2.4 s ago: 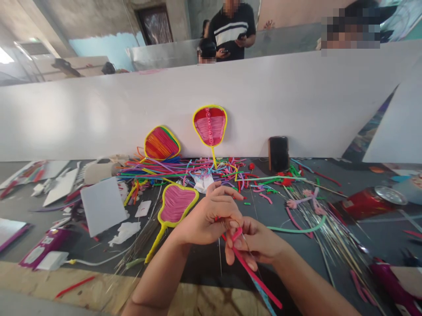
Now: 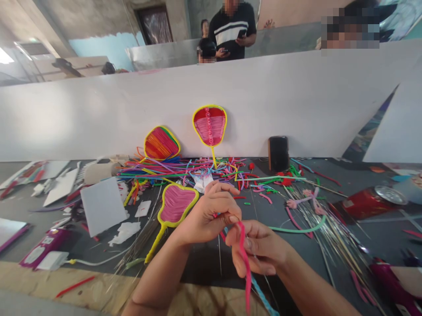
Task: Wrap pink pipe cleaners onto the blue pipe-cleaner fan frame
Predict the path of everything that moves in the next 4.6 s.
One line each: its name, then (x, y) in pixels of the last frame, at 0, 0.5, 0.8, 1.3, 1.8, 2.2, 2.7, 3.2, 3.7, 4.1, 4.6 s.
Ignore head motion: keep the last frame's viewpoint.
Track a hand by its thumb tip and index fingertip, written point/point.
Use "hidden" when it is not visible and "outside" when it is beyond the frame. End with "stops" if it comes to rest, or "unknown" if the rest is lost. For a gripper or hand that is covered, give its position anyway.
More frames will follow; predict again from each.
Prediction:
blue fan frame with pink pipe cleaners: (243, 255) (246, 213) (244, 210) (222, 251) (221, 262) (244, 249) (228, 223) (237, 220) (240, 218) (238, 218) (229, 217)
left hand: (240, 216)/(236, 224) (218, 183)/(223, 175) (219, 184)/(224, 178) (202, 212)/(209, 203) (193, 218)/(197, 204) (215, 261)/(212, 248) (228, 265)/(226, 252) (234, 254)/(231, 243) (236, 251)/(233, 244) (234, 244)/(230, 242) (234, 249)/(230, 245)
right hand: (245, 236)/(225, 245) (265, 205)/(255, 204) (267, 196)/(259, 197) (232, 239)/(230, 240) (233, 254)/(232, 251) (256, 253)/(254, 254) (260, 226)/(254, 218) (269, 216)/(261, 211) (267, 213)/(263, 213) (269, 214)/(262, 215) (260, 221)/(251, 214)

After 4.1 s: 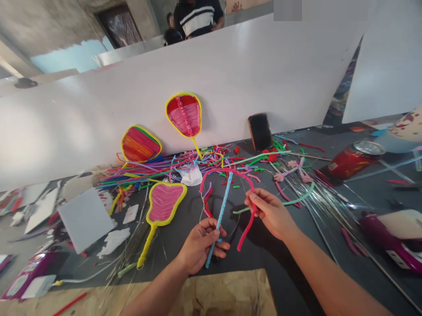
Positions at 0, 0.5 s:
blue fan frame with pink pipe cleaners: (224, 204) (214, 204)
right hand: (251, 192)/(247, 195) (244, 201)/(237, 197)

